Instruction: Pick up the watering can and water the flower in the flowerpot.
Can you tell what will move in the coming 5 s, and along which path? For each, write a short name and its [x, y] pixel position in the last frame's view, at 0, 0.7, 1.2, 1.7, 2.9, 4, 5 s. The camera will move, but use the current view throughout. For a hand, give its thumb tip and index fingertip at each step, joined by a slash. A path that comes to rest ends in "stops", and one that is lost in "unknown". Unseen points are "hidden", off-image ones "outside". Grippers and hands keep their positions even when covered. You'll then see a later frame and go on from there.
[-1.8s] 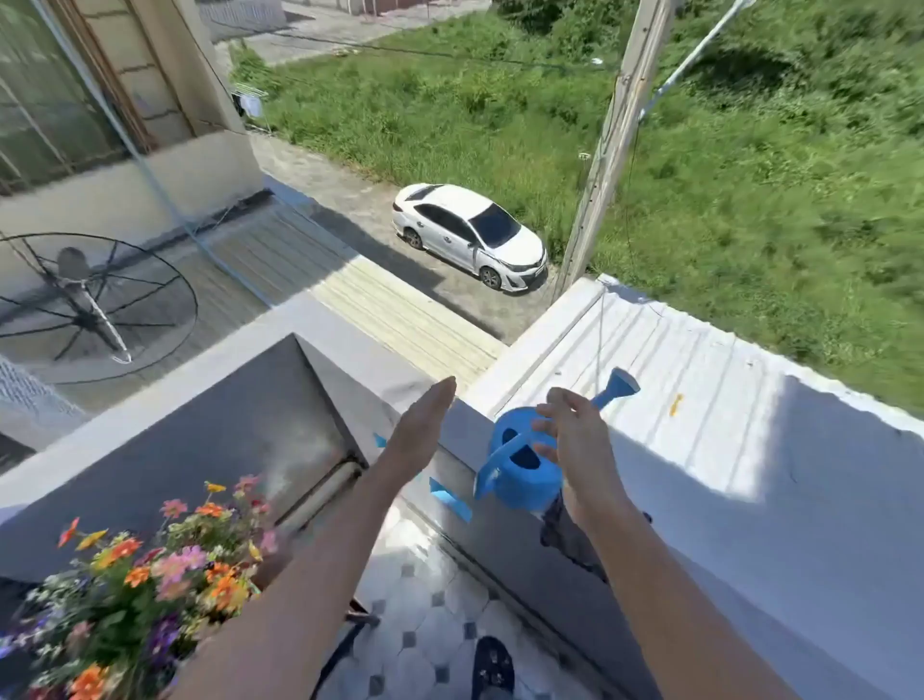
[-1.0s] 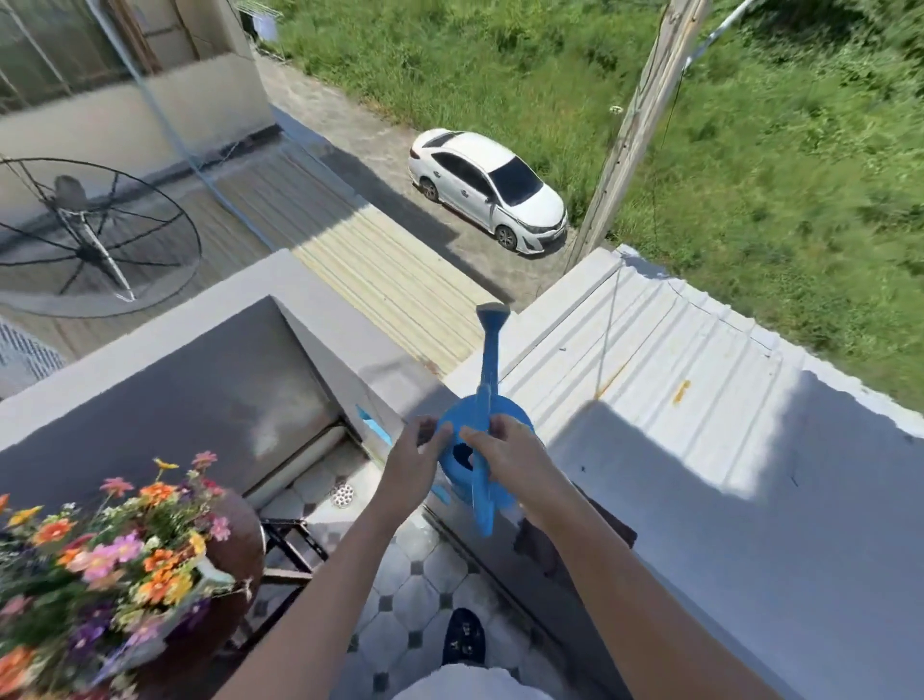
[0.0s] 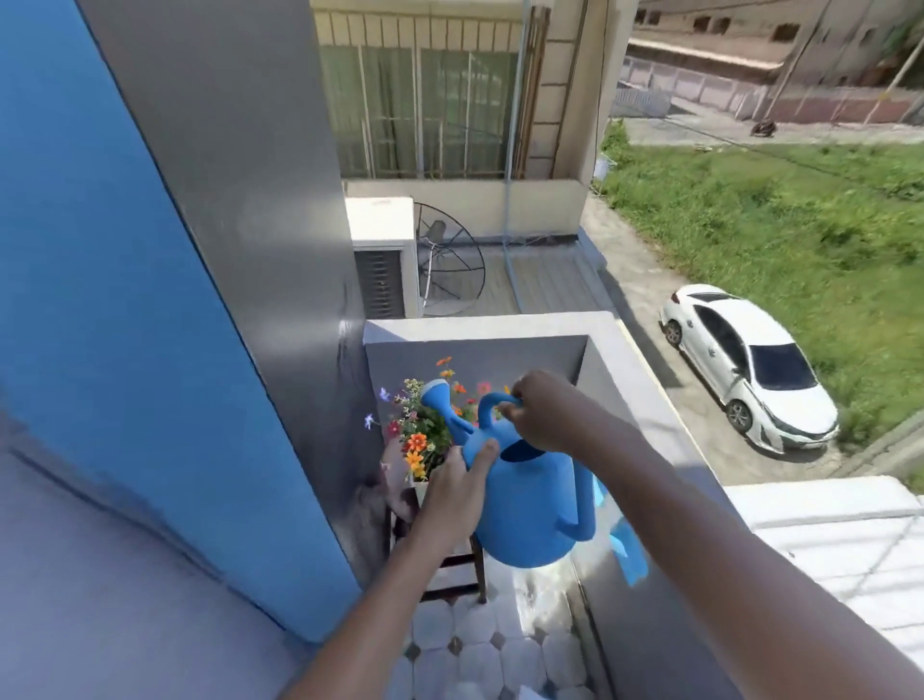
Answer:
blue watering can: [523, 494] [524, 492] [585, 512] [548, 523] [606, 553] [624, 492] [741, 492]
left hand: [491, 437]/[488, 461] [499, 423]/[498, 468] [558, 437]/[554, 484] [520, 449]/[522, 488] [583, 471]/[579, 514] [633, 461]/[614, 459] [739, 459]/[747, 461]
right hand: [506, 403]/[524, 417] [519, 388]/[529, 393] [581, 400]/[590, 406] [535, 414]/[545, 419] [592, 438]/[610, 444] [651, 449]/[659, 466] [760, 471]/[749, 468]

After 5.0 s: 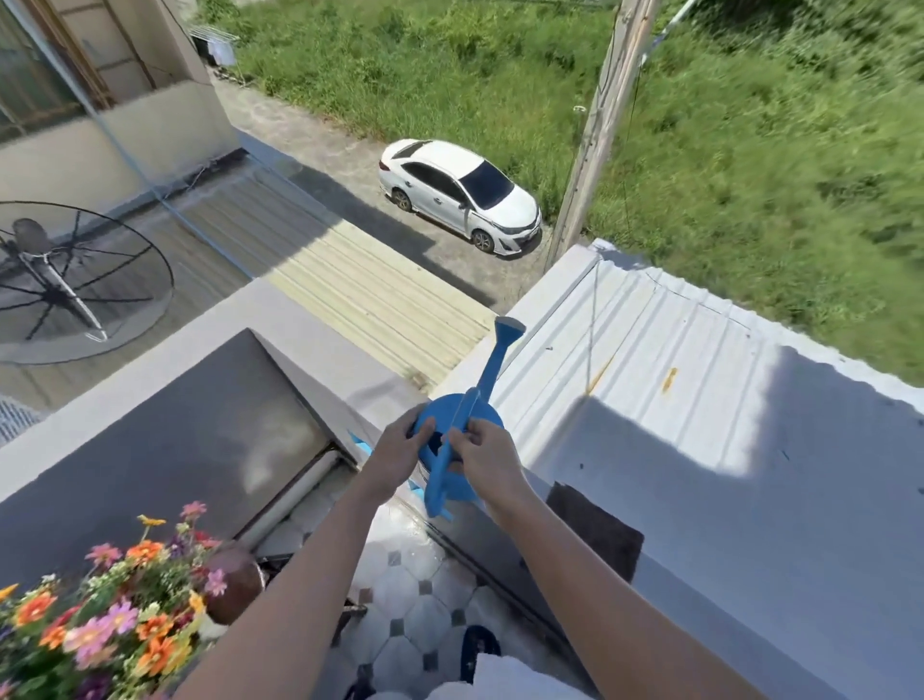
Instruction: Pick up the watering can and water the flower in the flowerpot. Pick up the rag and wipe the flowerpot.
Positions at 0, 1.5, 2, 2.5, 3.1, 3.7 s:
dark brown rag: [596, 531] [466, 544] [262, 645] [313, 584] [307, 564] [293, 578]
white flowerpot with colorful flowers: [108, 628] [108, 628] [108, 628] [108, 628] [105, 670] [98, 663]
left hand: [436, 420]/[445, 410] [475, 575]/[481, 534] outside/[160, 685] [213, 698]/[236, 674] [200, 632]/[237, 628] [165, 652]/[186, 653]
right hand: [453, 430]/[444, 432] [499, 540]/[492, 532] [254, 598]/[215, 643] [256, 612]/[255, 614] [270, 564]/[271, 565] [255, 581]/[253, 580]

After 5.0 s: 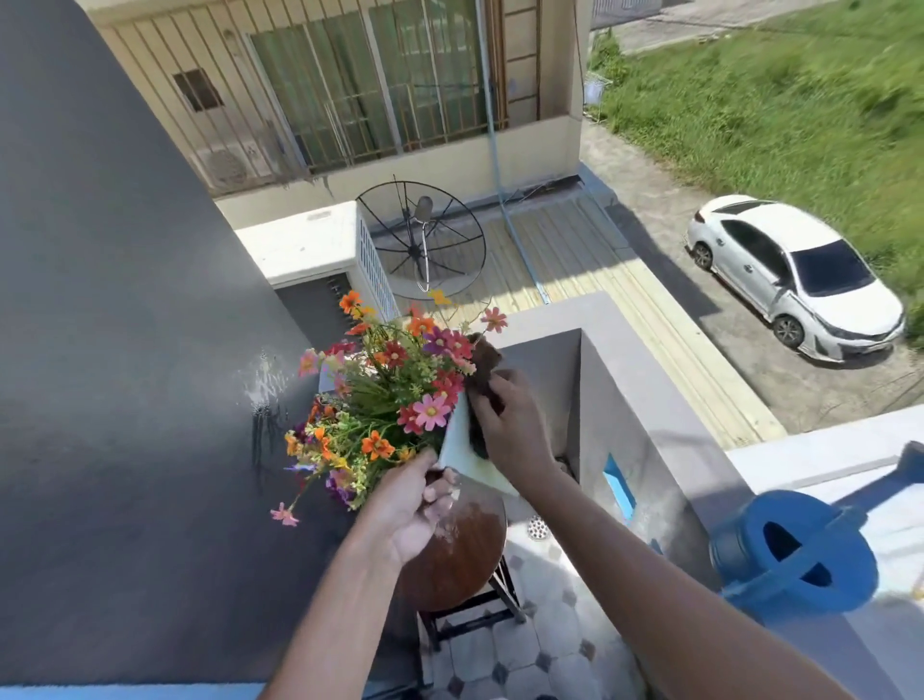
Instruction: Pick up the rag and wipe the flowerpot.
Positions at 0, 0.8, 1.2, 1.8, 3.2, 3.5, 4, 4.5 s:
dark brown rag: [482, 378] [509, 434] [489, 388] [513, 367] [541, 418] [544, 438] [509, 436] [489, 432]
white flowerpot with colorful flowers: [404, 411] [408, 403] [404, 401] [416, 400] [420, 400] [423, 406] [428, 390] [400, 403]
left hand: [438, 458]/[441, 464] [438, 456]/[437, 463] [439, 451]/[445, 465] [444, 459]/[444, 470] [385, 453]/[378, 475] [385, 449]/[384, 463] [410, 452]/[445, 479] [449, 424]/[442, 436]
right hand: [478, 395]/[473, 395] [507, 441]/[514, 462] [484, 388]/[486, 412] [508, 368]/[507, 391] [493, 345]/[510, 386] [490, 392]/[518, 401] [496, 401]/[518, 427] [470, 432]/[501, 456]

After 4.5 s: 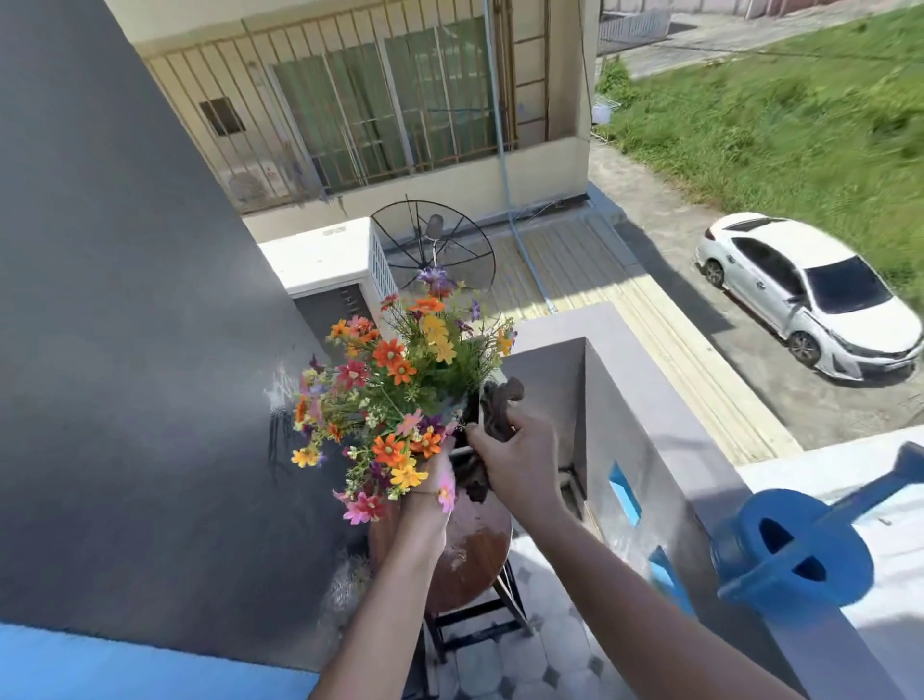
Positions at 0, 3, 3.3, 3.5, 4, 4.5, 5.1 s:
dark brown rag: [491, 426] [494, 388] [508, 399] [503, 408] [548, 391] [546, 422] [508, 419]
white flowerpot with colorful flowers: [409, 400] hidden hidden hidden [429, 380] [431, 381] [430, 349]
right hand: [473, 427]/[502, 447] [489, 389]/[485, 400] [506, 406]/[503, 419] [499, 417]/[500, 433] [536, 339]/[529, 350] [529, 383]/[539, 364] [500, 383]/[498, 382]

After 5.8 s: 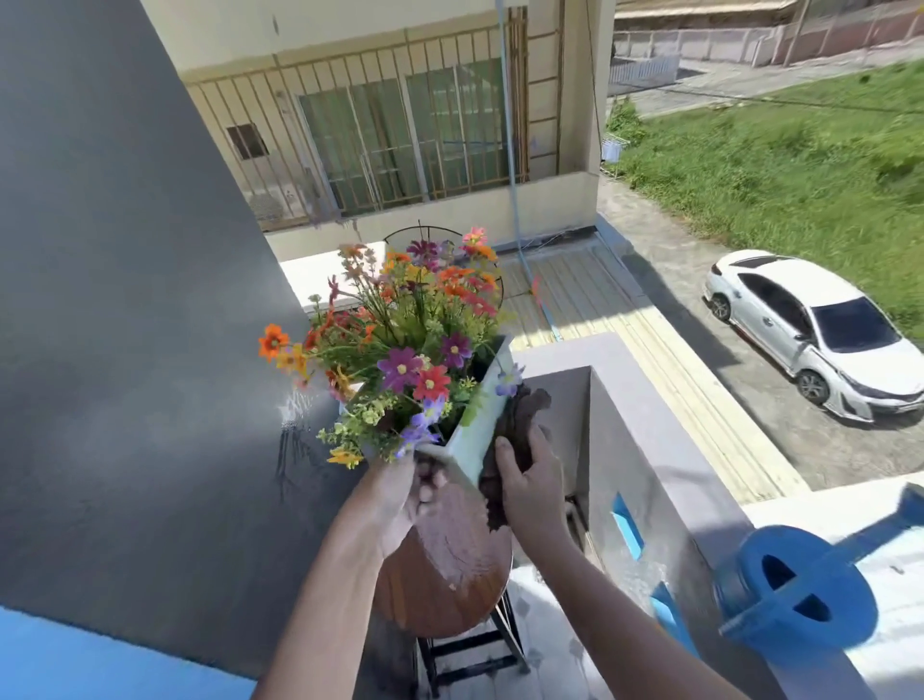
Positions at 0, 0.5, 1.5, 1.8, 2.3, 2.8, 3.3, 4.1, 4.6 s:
dark brown rag: [513, 433] [523, 411] [507, 411] [502, 399] [547, 436] [518, 445] [476, 471] [512, 392] [483, 414]
white flowerpot with colorful flowers: [416, 375] [415, 379] [419, 359] [411, 360] [439, 388] [449, 374] [438, 375] [411, 368] [398, 376]
left hand: [427, 439]/[444, 460] [437, 443]/[456, 461] [428, 428]/[447, 441] [432, 439]/[455, 455] [381, 462]/[384, 471] [373, 440]/[393, 451] [444, 432]/[462, 438] [418, 427]/[446, 442] [402, 446]/[419, 454]
right hand: [502, 441]/[499, 428] [520, 414]/[510, 412] [504, 425]/[487, 413] [504, 365]/[492, 370] [524, 380]/[552, 387] [511, 396]/[518, 407] [481, 429]/[500, 448] [501, 402]/[498, 391] [481, 387]/[477, 390]

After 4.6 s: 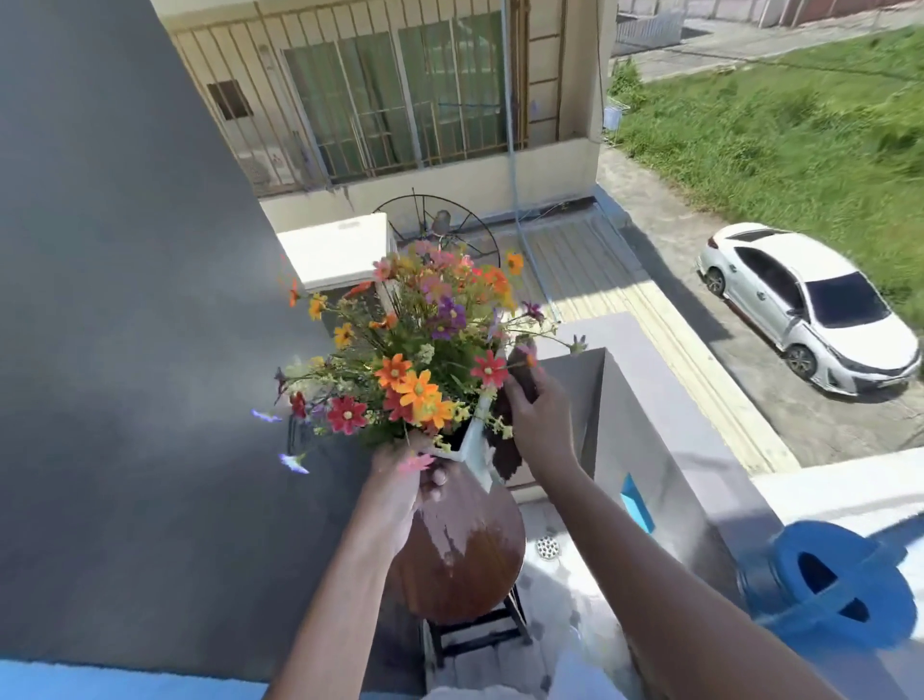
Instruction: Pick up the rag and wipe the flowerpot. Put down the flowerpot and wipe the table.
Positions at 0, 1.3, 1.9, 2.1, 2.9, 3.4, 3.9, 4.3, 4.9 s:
dark brown rag: [511, 407] [411, 571] [473, 483] [441, 530] [412, 505] [484, 488] [452, 558] [469, 550] [507, 520]
white flowerpot with colorful flowers: [422, 368] [368, 400] [361, 380] [360, 378] [359, 382] [363, 392] [372, 399] [379, 400] [381, 400]
left hand: [427, 443]/[447, 454] [375, 436]/[387, 438] [372, 404]/[386, 407] [370, 407]/[388, 404] [368, 404]/[381, 405] [375, 420]/[388, 420] [383, 427]/[396, 429] [391, 428]/[402, 427] [393, 429]/[405, 430]
right hand: [509, 378]/[504, 382] [417, 602]/[406, 574] [480, 505]/[469, 483] [452, 551]/[435, 527] [418, 523]/[409, 501] [488, 495]/[481, 479] [460, 571]/[450, 552] [476, 574]/[463, 552] [510, 521]/[502, 519]

